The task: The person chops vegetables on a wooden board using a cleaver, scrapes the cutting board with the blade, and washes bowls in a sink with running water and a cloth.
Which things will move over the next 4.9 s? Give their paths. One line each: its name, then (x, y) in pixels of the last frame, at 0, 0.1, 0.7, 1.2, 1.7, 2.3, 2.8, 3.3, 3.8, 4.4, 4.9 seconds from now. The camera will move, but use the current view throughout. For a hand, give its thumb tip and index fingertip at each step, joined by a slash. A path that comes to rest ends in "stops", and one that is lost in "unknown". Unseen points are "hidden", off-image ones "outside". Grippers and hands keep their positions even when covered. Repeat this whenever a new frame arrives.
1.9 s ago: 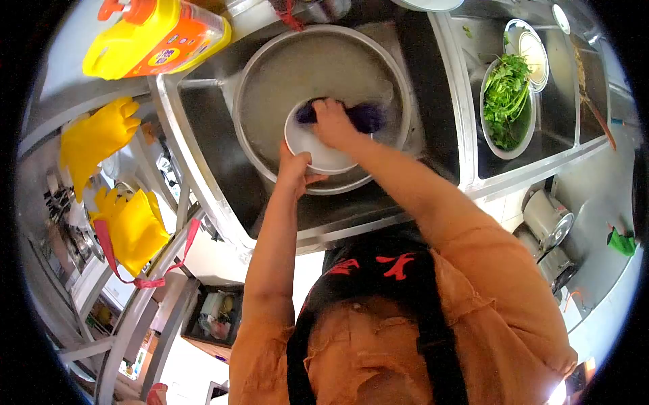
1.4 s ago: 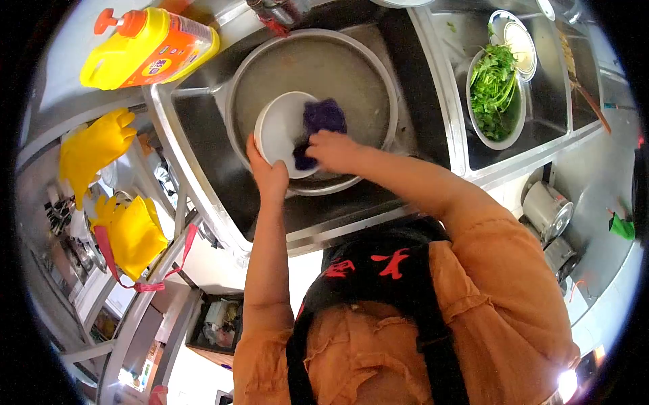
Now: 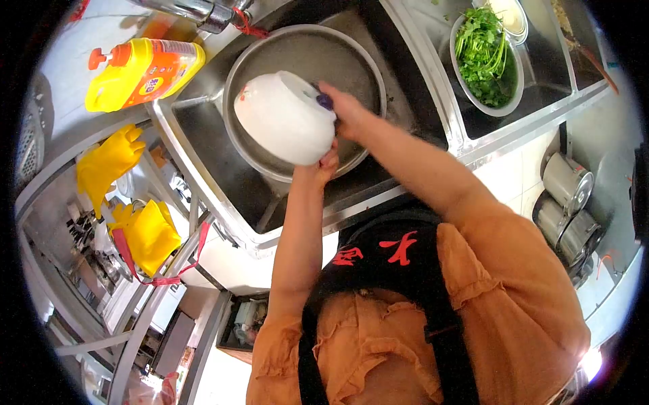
large white bowl with floral pattern: (285, 117) (285, 112) (278, 129) (283, 115) (256, 98) (325, 79) (314, 70) (326, 77) (288, 57) (276, 127) (274, 147)
smaller white bowl: outside outside outside outside outside outside outside outside outside outside (267, 74)
purple dishcloth: (324, 101) (321, 97) (328, 113) (312, 113) (340, 142) stops
chrome faucet handle: hidden hidden (246, 5) (246, 5) outside (245, 2) stops
left hand: (318, 131)/(326, 133) (311, 124)/(314, 125) (282, 161)/(257, 151) (289, 154)/(259, 131) (254, 151)/(229, 124) (299, 112)/(279, 93) (278, 83)/(269, 77) (283, 40)/(297, 43) (251, 87)/(268, 67) (277, 163)/(267, 145) (277, 180)/(265, 165)
right hand: (319, 83)/(307, 95) (327, 89)/(312, 100) (328, 97)/(329, 93) (295, 150)/(279, 145) outside (322, 72)/(322, 68) (318, 125)/(318, 115) (350, 37)/(326, 46) (298, 116)/(303, 108) (344, 26)/(340, 27) (300, 116)/(295, 100)

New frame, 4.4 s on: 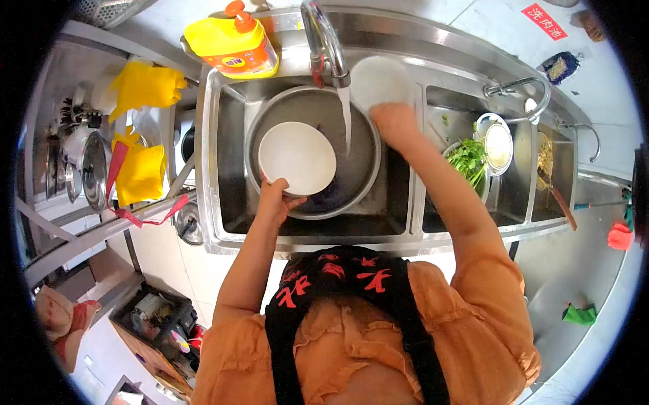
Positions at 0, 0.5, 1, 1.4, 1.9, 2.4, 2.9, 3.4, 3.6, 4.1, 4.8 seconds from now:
large white bowl with floral pattern: (297, 158) (287, 171) (310, 163) (355, 136) (337, 144) (308, 150) (354, 171) (366, 181) (371, 180) (370, 186) (221, 243)
smaller white bowl: (381, 87) (325, 121) (350, 146) (368, 146) (349, 153) (326, 155) hidden hidden hidden hidden (247, 228)
left hand: (287, 183)/(281, 166) (278, 195)/(269, 179) (299, 179)/(281, 157) (337, 159)/(327, 136) (318, 166)/(311, 146) (293, 182)/(274, 157) (326, 226)/(332, 191) (349, 254)/(341, 235) (327, 232)/(328, 220) (353, 238)/(336, 225) (221, 257)/(205, 239)
right hand: (381, 118)/(378, 117) (329, 160)/(331, 148) (350, 157)/(354, 153) (350, 182)/(356, 175) (337, 64)/(340, 72) (339, 160)/(347, 152) (355, 151)/(341, 147) (361, 142)/(354, 133) (367, 150)/(359, 140) (370, 159)/(359, 145) (247, 268)/(258, 244)

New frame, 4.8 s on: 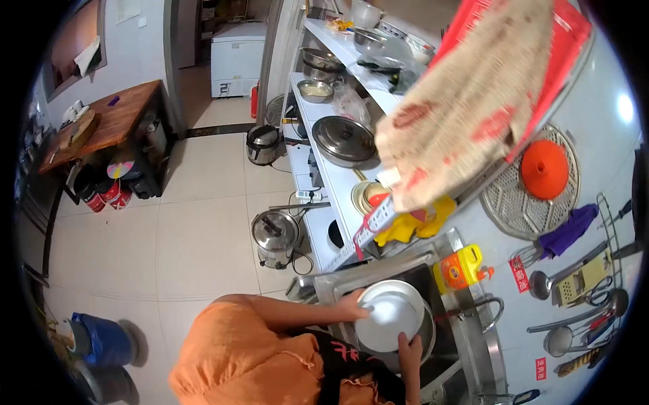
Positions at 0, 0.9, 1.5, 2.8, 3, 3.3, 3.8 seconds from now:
large white bowl with floral pattern: (393, 311) (287, 139) (430, 71) hidden hidden hidden hidden
smaller white bowl: (386, 321) (273, 135) (423, 51) hidden hidden hidden hidden
left hand: (371, 310)/(367, 290) (243, 137)/(252, 142) (401, 56)/(415, 67) (376, 56)/(373, 58) (372, 45)/(367, 46) (375, 41)/(370, 41) (316, 84)/(313, 88)
right hand: (400, 335)/(406, 335) (381, 266)/(379, 261) (404, 291)/(402, 286) (384, 349)/(383, 345) (393, 367)/(392, 363) (394, 383)/(394, 383) (380, 384)/(378, 385)

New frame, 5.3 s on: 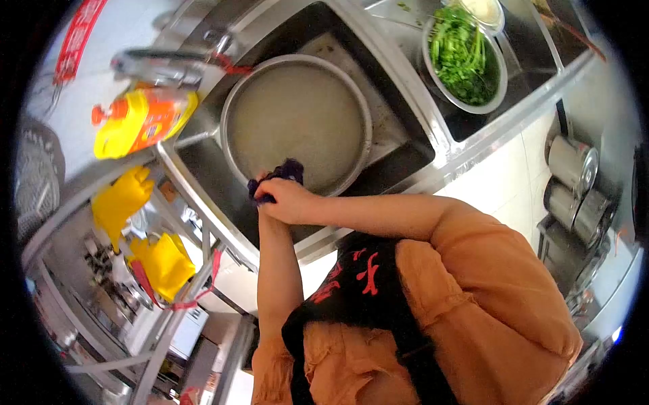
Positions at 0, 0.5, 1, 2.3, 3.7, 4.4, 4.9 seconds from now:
purple dishcloth: (277, 179) (259, 159) stops
large round metal basin: (296, 128) (297, 130) (286, 141) (279, 143) stops
clear plastic container: hidden hidden hidden hidden (308, 366) (346, 393) (332, 378)
left hand: (255, 178)/(269, 171) (303, 157)/(290, 138) (349, 110)/(342, 106) (332, 132)/(337, 120) (374, 362)/(368, 361) (429, 325)/(430, 322) (400, 362)/(402, 358)
right hand: (266, 207)/(259, 195) (362, 129)/(366, 118) (357, 178)/(356, 170) (390, 147)/(387, 143) (309, 365)/(309, 366) (343, 392)/(344, 392) (333, 376)/(331, 377)

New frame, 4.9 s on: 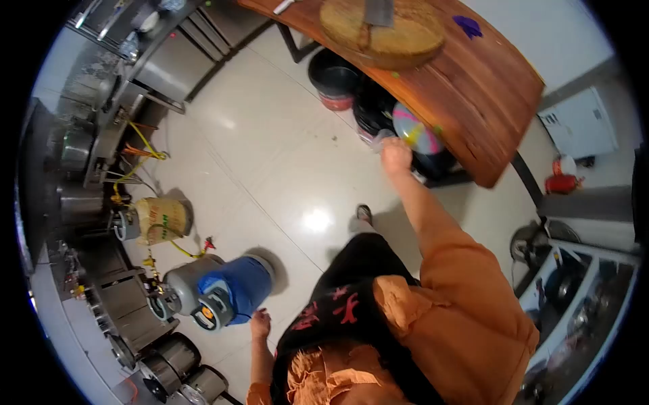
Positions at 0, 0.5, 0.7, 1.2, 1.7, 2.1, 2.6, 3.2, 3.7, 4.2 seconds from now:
left hand: (265, 314)/(264, 310) (255, 250)/(250, 240) (275, 229)/(276, 218) (382, 267)/(387, 261) (428, 393)/(429, 389) outside outside outside outside outside
right hand: (384, 151)/(387, 144) (388, 180)/(390, 176) (404, 221)/(406, 218) (411, 369)/(416, 364) outside outside outside outside outside outside

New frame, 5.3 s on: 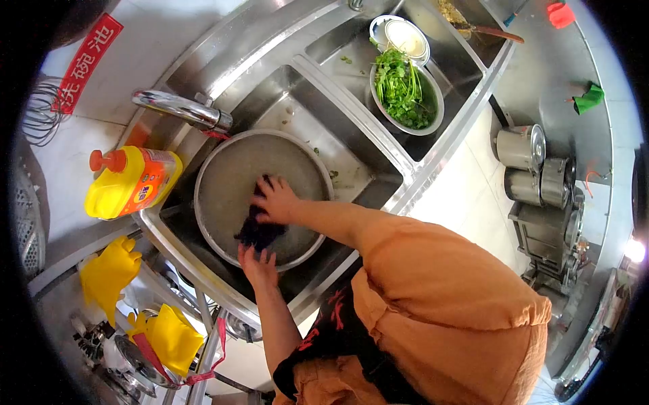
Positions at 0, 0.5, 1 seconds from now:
purple dishcloth: (261, 221) (258, 263) (250, 257)
left hand: (251, 248)/(250, 242) (228, 254)/(247, 236) (228, 263)/(240, 240)
right hand: (267, 215)/(260, 208) (253, 268)/(248, 255) (256, 246)/(251, 236)

